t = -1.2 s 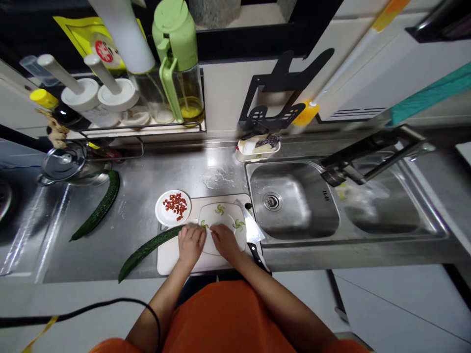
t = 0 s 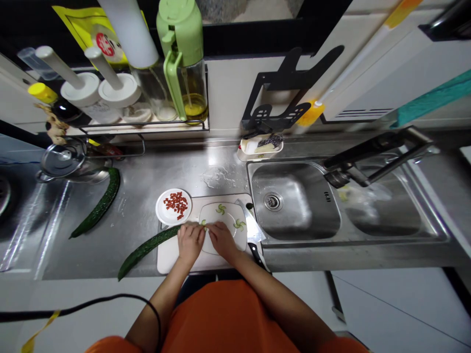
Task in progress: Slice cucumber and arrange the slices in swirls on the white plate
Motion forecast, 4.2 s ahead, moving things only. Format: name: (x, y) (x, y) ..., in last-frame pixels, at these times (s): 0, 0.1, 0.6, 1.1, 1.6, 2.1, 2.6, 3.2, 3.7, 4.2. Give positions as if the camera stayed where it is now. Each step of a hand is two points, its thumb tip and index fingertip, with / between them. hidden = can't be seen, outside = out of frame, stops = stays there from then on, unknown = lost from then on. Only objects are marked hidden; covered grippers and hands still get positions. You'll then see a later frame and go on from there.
left hand: (203, 230)/(203, 226) (203, 230)/(203, 226) (202, 230)/(203, 226) (187, 229)/(187, 226) (175, 220)/(177, 219) (177, 217)/(179, 219) (190, 213)/(192, 213) (221, 211)/(220, 210) stops
right hand: (211, 232)/(204, 226) (211, 231)/(204, 226) (210, 231)/(203, 227) (213, 231)/(206, 227) (214, 232)/(208, 230) (214, 232)/(208, 231) (221, 230)/(216, 229) (229, 219)/(224, 214) (227, 217)/(222, 209) (226, 217)/(220, 210)

